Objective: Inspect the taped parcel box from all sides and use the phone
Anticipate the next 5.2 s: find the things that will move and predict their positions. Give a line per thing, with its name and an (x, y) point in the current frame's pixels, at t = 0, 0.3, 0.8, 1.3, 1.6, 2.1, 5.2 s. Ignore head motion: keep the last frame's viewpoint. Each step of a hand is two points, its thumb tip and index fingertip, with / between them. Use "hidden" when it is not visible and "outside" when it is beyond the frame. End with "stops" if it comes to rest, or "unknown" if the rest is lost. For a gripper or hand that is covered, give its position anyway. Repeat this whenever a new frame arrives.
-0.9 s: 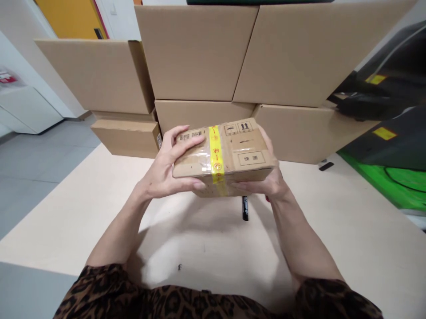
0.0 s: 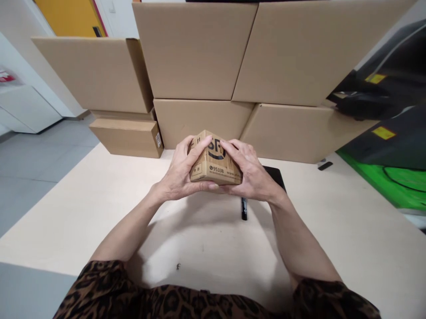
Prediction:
small cardboard parcel with yellow tape: (214, 159) (214, 157) (214, 150) (213, 162) (211, 155) (210, 145) (214, 137)
left hand: (214, 193)/(210, 137) (214, 187)/(198, 143) (189, 166)/(169, 123) (176, 144)/(173, 129) (173, 131)/(181, 135) (170, 131)/(186, 135) (166, 129)/(178, 137)
right hand: (215, 188)/(215, 142) (211, 181)/(202, 157) (248, 160)/(245, 119) (243, 153)/(244, 122) (245, 159)/(240, 125) (247, 161)/(244, 127) (252, 140)/(254, 173)

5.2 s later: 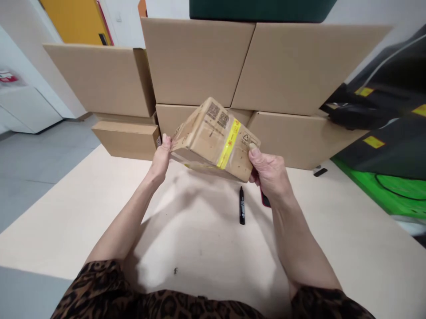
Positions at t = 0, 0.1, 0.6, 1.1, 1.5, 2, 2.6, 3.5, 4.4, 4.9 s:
small cardboard parcel with yellow tape: (214, 142) (216, 141) (213, 155) (221, 145) (236, 136) (217, 134) (212, 171) (205, 170) stops
black marker pen: (242, 206) (242, 206) (242, 206) (242, 206) (242, 206) (242, 206) (242, 206) (264, 175) (255, 189) (233, 228)
left hand: (168, 133)/(178, 141) (170, 135)/(180, 145) (192, 157)/(203, 170) (196, 152)/(207, 175) (204, 159)/(201, 153) (187, 152)/(179, 142) (187, 156)/(186, 159) (215, 185)/(212, 165) (217, 190)/(215, 172) (217, 187)/(216, 171)
right hand: (250, 146)/(253, 177) (256, 145)/(254, 177) (252, 161)/(244, 170) (243, 152)/(250, 133) (251, 146)/(258, 141) (245, 149)/(240, 150) (246, 213)/(236, 214) (253, 174)/(256, 174) (235, 187)/(239, 196) (249, 199)/(248, 189)

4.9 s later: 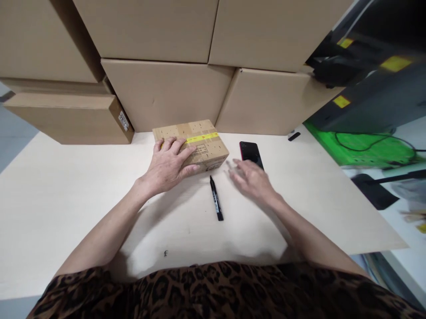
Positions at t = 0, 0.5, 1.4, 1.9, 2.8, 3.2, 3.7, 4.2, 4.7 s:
smartphone with red case: (251, 155) (249, 156) (202, 148) (218, 165) (223, 166) (222, 166) (257, 159) (255, 161) (251, 162)
left hand: (197, 166)/(195, 149) (189, 153)/(186, 141) (204, 160)/(205, 139) (220, 186)/(218, 165) (216, 187)/(213, 167) (217, 186)/(212, 162) (223, 199)/(219, 174) stops
right hand: (230, 173)/(229, 163) (239, 164)/(262, 150) (215, 148)/(223, 133) (226, 173)/(232, 151) (222, 183)/(224, 157) (224, 177)/(220, 164) (255, 161)/(263, 165) (253, 162)/(260, 166) (243, 172)/(262, 161)

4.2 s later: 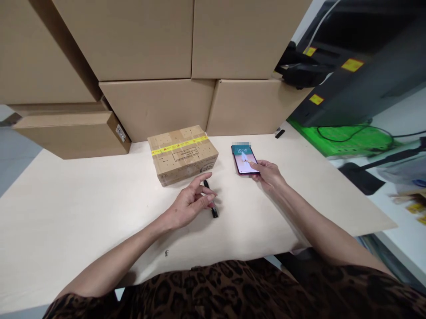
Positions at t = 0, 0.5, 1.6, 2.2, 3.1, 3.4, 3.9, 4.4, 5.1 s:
small cardboard parcel with yellow tape: (182, 154) (182, 154) (183, 147) (177, 148) (181, 143) (184, 159) (178, 158) (182, 152) (181, 155)
left hand: (216, 195)/(212, 176) (216, 197)/(213, 176) (157, 162)/(148, 144) (148, 170)/(156, 154) (144, 167)/(142, 142) (153, 166)/(159, 149) (149, 167)/(151, 146) (152, 180)/(144, 140) (148, 190)/(128, 133)
right hand: (244, 161)/(251, 164) (236, 171)/(253, 160) (209, 137)/(204, 134) (197, 175)/(203, 122) (204, 141)/(201, 130) (201, 156)/(206, 124) (203, 167)/(207, 118) (207, 174)/(216, 112) (206, 181)/(208, 124)

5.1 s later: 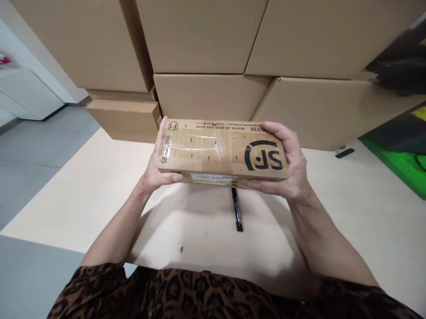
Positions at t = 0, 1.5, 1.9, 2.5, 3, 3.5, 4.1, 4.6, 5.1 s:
small cardboard parcel with yellow tape: (222, 152) (224, 153) (213, 174) (224, 150) (215, 156) (214, 152) (208, 157) (214, 167) (229, 145)
left hand: (181, 181)/(171, 121) (199, 197)/(181, 128) (208, 207)/(200, 142) (181, 189)/(157, 112) (176, 156)/(170, 122) (183, 144)/(184, 126) (176, 140)/(193, 142) (179, 142)/(196, 149) (152, 154)/(192, 138)
right hand: (245, 187)/(260, 123) (233, 192)/(270, 118) (222, 199)/(234, 146) (235, 194)/(282, 118) (240, 167)/(247, 127) (244, 146)/(233, 135) (240, 186)/(238, 137) (236, 200)/(242, 139) (246, 180)/(256, 122)

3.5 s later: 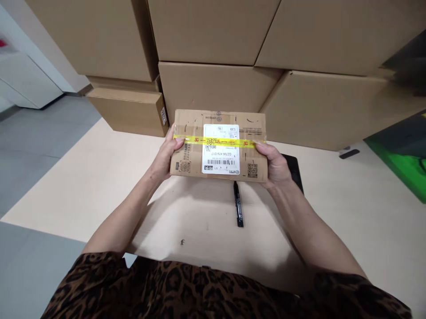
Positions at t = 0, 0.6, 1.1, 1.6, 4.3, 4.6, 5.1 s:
small cardboard parcel with yellow tape: (219, 146) (212, 151) (218, 162) (235, 140) (241, 135) (237, 140) (222, 145)
left hand: (187, 137)/(188, 118) (179, 133)/(196, 136) (182, 135)/(199, 143) (156, 146)/(197, 131) (177, 140)/(190, 129) (200, 156)/(194, 129) (196, 143)/(197, 137)
right hand: (251, 141)/(239, 130) (243, 182)/(245, 132) (239, 195)/(250, 133) (251, 176)/(264, 117) (258, 167)/(263, 120) (259, 151)/(254, 125) (242, 146)/(254, 117)

